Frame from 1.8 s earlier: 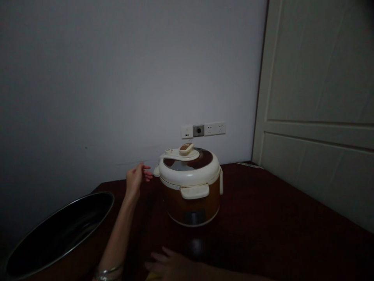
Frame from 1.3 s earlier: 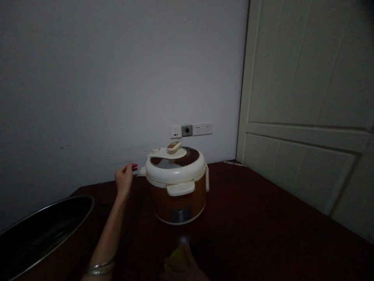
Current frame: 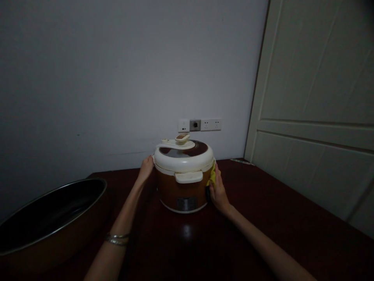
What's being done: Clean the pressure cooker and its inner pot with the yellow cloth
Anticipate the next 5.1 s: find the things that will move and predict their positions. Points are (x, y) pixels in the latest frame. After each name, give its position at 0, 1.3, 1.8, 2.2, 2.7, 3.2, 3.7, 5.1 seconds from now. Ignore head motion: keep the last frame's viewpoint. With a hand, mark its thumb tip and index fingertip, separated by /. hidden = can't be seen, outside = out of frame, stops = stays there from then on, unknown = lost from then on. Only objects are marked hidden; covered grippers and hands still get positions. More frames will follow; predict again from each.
yellow cloth: (212, 177) (165, 185) (190, 190) (216, 178) (213, 166) (212, 162) (202, 156) (200, 173)
right hand: (211, 184)/(216, 171) (157, 201)/(153, 190) (188, 205)/(178, 200) (215, 192)/(206, 187) (208, 171)/(210, 156) (205, 168)/(207, 153) (196, 166)/(191, 155) (207, 182)/(191, 178)

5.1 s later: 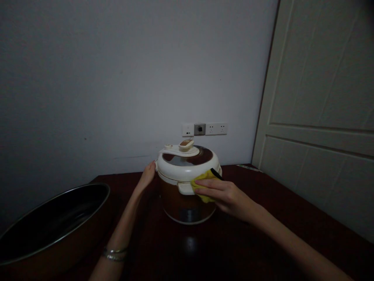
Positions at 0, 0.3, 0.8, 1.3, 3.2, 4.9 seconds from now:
yellow cloth: (205, 185) (232, 195) (179, 198) (145, 168) (215, 199) (160, 205)
left hand: (155, 162)/(161, 161) (153, 160)/(151, 158) (187, 208)/(184, 190) (148, 169)/(148, 165) (216, 220)/(220, 214) (162, 200)/(166, 199)
right hand: (212, 194)/(195, 190) (227, 197)/(221, 184) (187, 195)/(181, 181) (223, 165)/(219, 163) (223, 172)/(213, 173) (216, 178)/(213, 172)

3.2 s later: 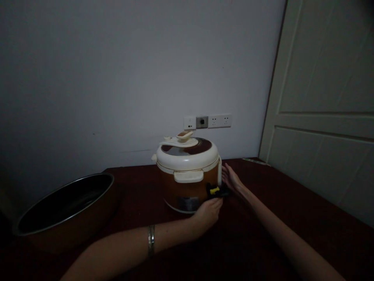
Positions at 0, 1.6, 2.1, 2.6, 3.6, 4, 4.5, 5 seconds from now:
yellow cloth: (215, 191) (159, 194) (198, 214) (203, 214) (203, 214) (203, 214) hidden hidden
pressure cooker lid: (187, 152) (187, 152) (187, 152) (187, 152) (184, 151) (182, 141) (176, 124) (178, 118)
left hand: (215, 210)/(220, 205) (162, 190)/(166, 189) (204, 223)/(205, 206) (196, 186)/(203, 180) (189, 139)/(191, 136) (184, 128)/(188, 127) (180, 116)/(184, 117) (167, 97)/(171, 103)
right hand: (224, 165)/(214, 166) (216, 170)/(214, 164) (216, 170)/(215, 164) (219, 181)/(219, 179) unknown

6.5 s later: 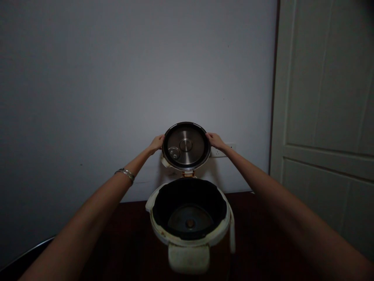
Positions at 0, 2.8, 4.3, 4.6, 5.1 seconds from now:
yellow cloth: hidden (239, 174) (184, 133) (194, 143) (183, 155)
left hand: (165, 136)/(168, 141) (162, 169)/(162, 167) (167, 165)/(166, 162) stops
right hand: (202, 137)/(203, 138) (249, 182)/(246, 168) (187, 141)/(180, 138) (196, 150)/(191, 148) (184, 163)/(179, 162)

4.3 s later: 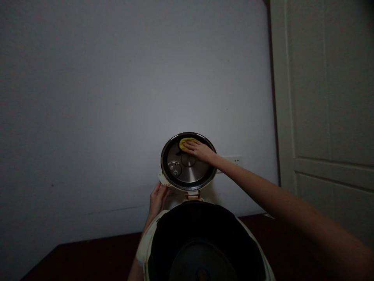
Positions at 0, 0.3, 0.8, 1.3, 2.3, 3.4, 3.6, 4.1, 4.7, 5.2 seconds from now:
yellow cloth: (187, 144) (199, 156) (186, 170) (198, 166) (185, 160) (196, 160) (186, 161) (195, 165) (187, 148) (181, 145)
right hand: (190, 154)/(182, 150) (201, 164)/(194, 162) (187, 181)/(181, 180) (200, 174)/(193, 173) (187, 170)/(179, 166) (198, 169)/(190, 164) (188, 171)/(181, 166) (196, 174)/(188, 169) (187, 156)/(181, 151) (182, 152)/(175, 148)

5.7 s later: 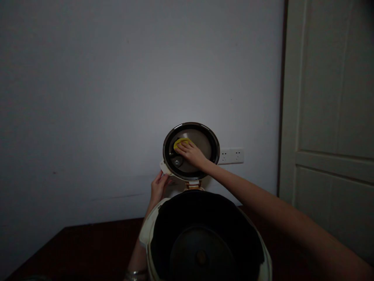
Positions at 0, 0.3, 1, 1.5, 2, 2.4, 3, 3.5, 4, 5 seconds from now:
yellow cloth: (181, 145) (183, 137) (189, 161) (201, 153) (192, 162) (199, 138) (178, 147) (197, 137) (186, 151) (181, 136)
right hand: (182, 153)/(175, 149) (184, 145)/(177, 141) (189, 170)/(183, 165) (200, 161)/(195, 156) (193, 170)/(187, 167) (199, 144)/(195, 137) (179, 155)/(172, 152) (198, 145)/(192, 140) (186, 161)/(179, 156) (182, 143)/(175, 139)

